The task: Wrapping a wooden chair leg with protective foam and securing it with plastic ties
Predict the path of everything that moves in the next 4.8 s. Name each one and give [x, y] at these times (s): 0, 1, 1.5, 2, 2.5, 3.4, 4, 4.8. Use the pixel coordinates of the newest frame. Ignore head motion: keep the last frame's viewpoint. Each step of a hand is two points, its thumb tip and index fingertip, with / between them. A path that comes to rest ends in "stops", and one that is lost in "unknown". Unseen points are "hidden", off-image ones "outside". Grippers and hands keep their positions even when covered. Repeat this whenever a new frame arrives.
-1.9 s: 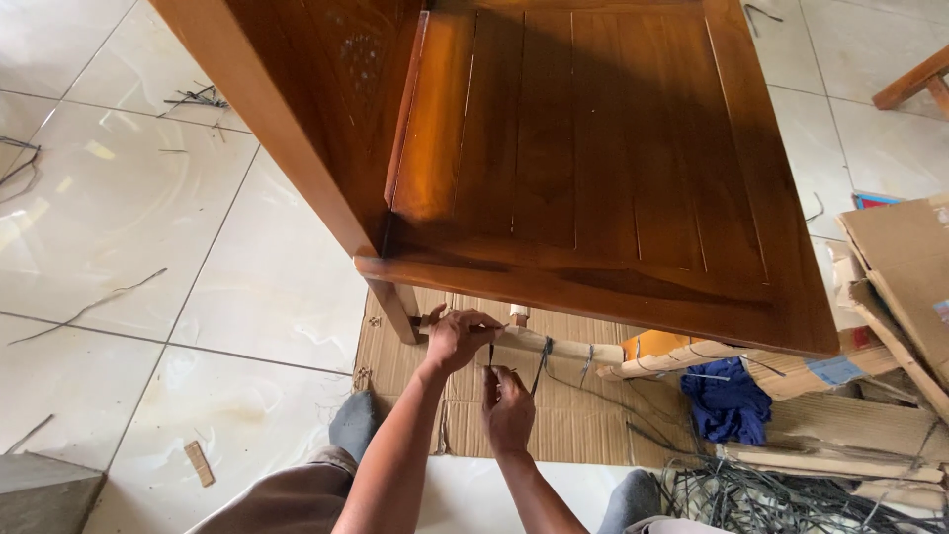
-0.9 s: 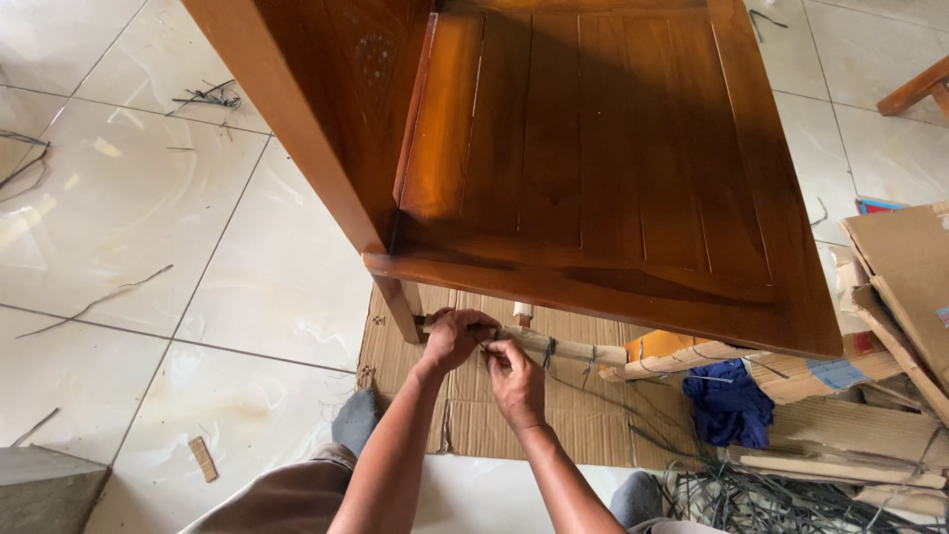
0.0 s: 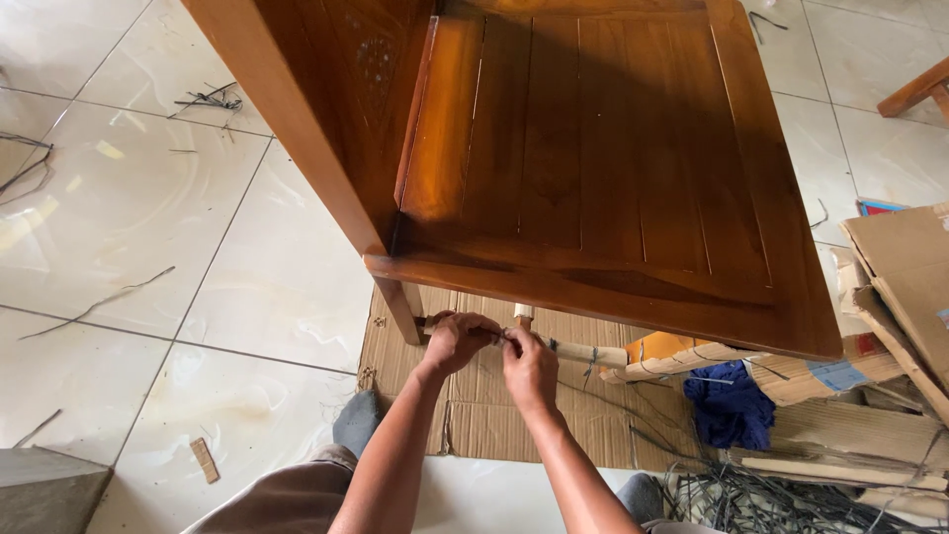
left hand: [493, 343]/[499, 337] [495, 335]/[494, 331] [489, 324]/[487, 325] [484, 315]/[483, 324] [490, 325]/[485, 335] [489, 340]/[494, 333] stops
right hand: [503, 344]/[504, 340] [498, 335]/[497, 344] [500, 354]/[496, 356] [499, 364]/[500, 364] [509, 346]/[511, 346] [497, 340]/[497, 337] [499, 337]/[506, 338] [500, 343]/[498, 339]

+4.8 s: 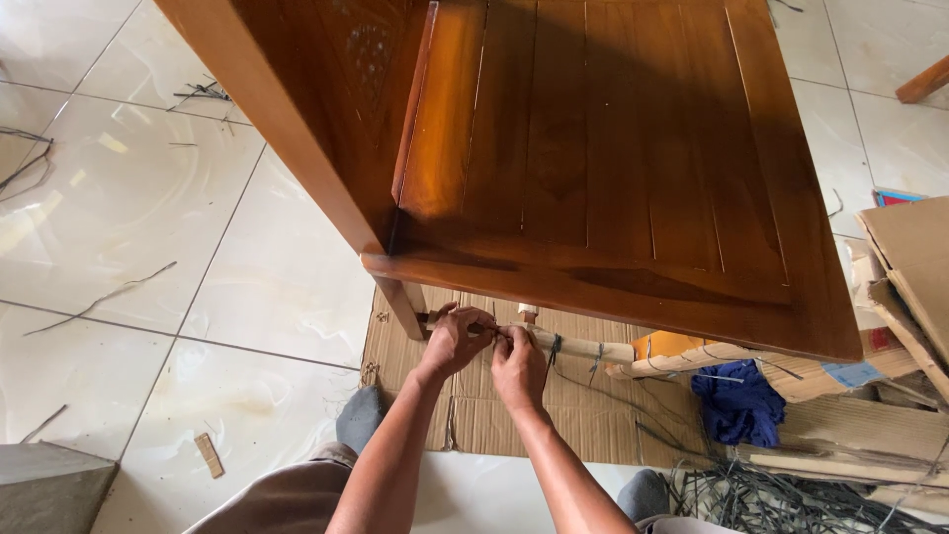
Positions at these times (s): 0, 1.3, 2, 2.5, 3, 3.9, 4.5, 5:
long black plastic tie: [602, 393] [602, 393] [602, 393] [602, 393] [602, 393] [604, 435] [555, 454] [491, 454]
left hand: [491, 336]/[491, 330] [487, 336]/[492, 332] [489, 331]/[492, 329] [491, 333]/[494, 330] [501, 344]/[495, 331] [505, 388]/[488, 362] [508, 439]/[511, 437] [483, 423]/[488, 430]
right hand: [502, 340]/[500, 336] [501, 340]/[498, 338] [503, 351]/[505, 351] [498, 364]/[501, 367] [542, 398]/[539, 394] [575, 442]/[570, 419] [516, 458]/[514, 450] [499, 466]/[498, 462]

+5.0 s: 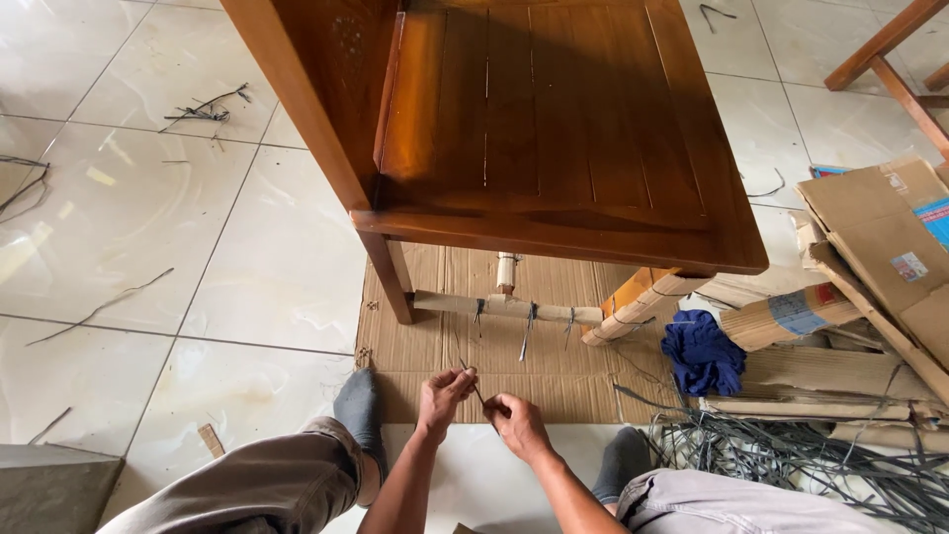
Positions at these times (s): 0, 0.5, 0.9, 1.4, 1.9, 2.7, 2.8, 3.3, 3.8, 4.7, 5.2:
long black plastic tie: [477, 392] [489, 413] [485, 395] [460, 350] [444, 347] [443, 345] [442, 341] [431, 309] [431, 294] [438, 278] [439, 290]
left hand: [469, 373]/[475, 380] [477, 376]/[481, 374] [462, 343]/[461, 341] [440, 294]/[441, 295] [433, 294]/[436, 284] [443, 277]/[436, 285] [445, 275]/[442, 279] [434, 279]/[434, 281] [430, 281]/[430, 281] [432, 286]/[434, 285] [441, 287]/[440, 279]
right hand: [487, 412]/[487, 410] [482, 397]/[478, 387] [485, 384]/[479, 385] [463, 355]/[461, 365] [447, 303]/[452, 311] [441, 308]/[449, 308] [438, 301]/[441, 307] [448, 325]/[442, 318] [439, 311]/[436, 304] [453, 259]/[454, 257] [443, 309]/[441, 313]

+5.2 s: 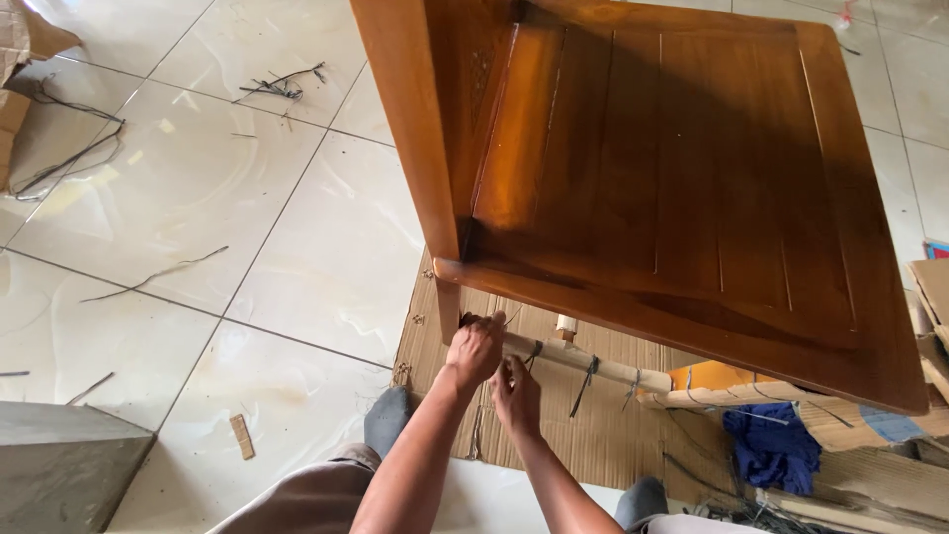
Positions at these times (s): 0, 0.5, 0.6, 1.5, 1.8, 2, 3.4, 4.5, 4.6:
left hand: [501, 332]/[500, 322] [501, 335]/[504, 325] [503, 332]/[503, 326] [487, 359]/[487, 358] [484, 363]/[485, 360] [488, 370]/[490, 360] [487, 347]/[490, 344] [484, 340]/[490, 333] [485, 339]/[489, 330]
right hand: [501, 363]/[497, 364] [496, 357]/[489, 351] [495, 355]/[488, 359] [479, 388]/[480, 369] [499, 365]/[502, 364] [487, 348]/[493, 351] [489, 345]/[487, 338] [496, 342]/[502, 340] [495, 342]/[499, 341]

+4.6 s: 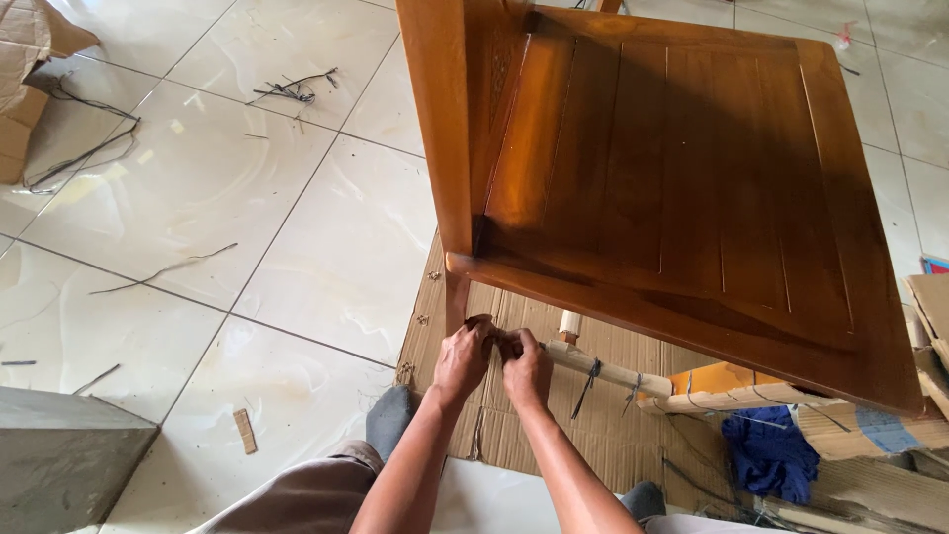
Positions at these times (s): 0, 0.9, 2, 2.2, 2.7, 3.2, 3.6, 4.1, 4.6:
right hand: [500, 342]/[504, 341] [506, 348]/[496, 343] [505, 371]/[494, 357] [505, 349]/[506, 346] [505, 348]/[495, 342] [499, 344]/[495, 339] stops

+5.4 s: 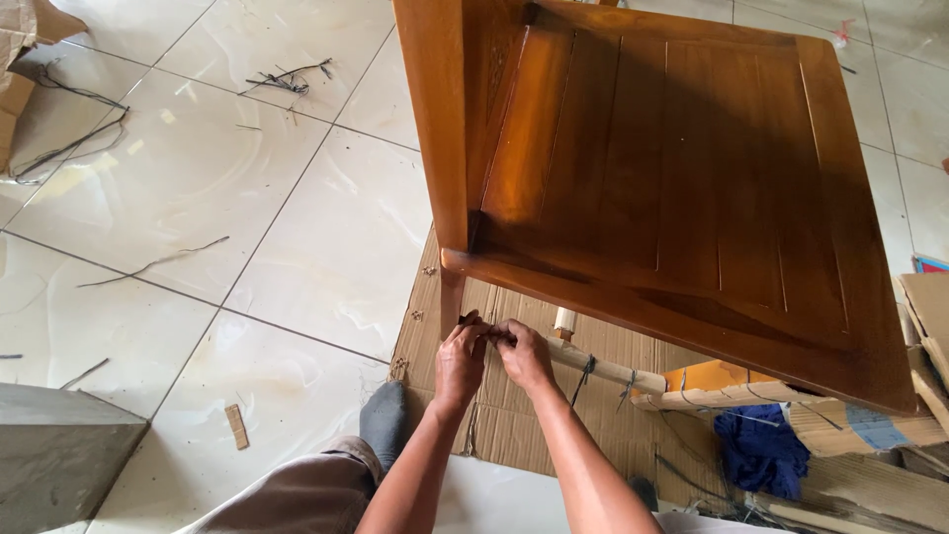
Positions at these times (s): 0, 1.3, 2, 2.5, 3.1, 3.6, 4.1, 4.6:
right hand: [496, 340]/[487, 334] [500, 348]/[497, 342] [498, 338]/[496, 336] [495, 358]/[497, 358] [499, 341]/[497, 343] [488, 337]/[493, 336] [494, 335]/[495, 334] [498, 335]/[498, 329]

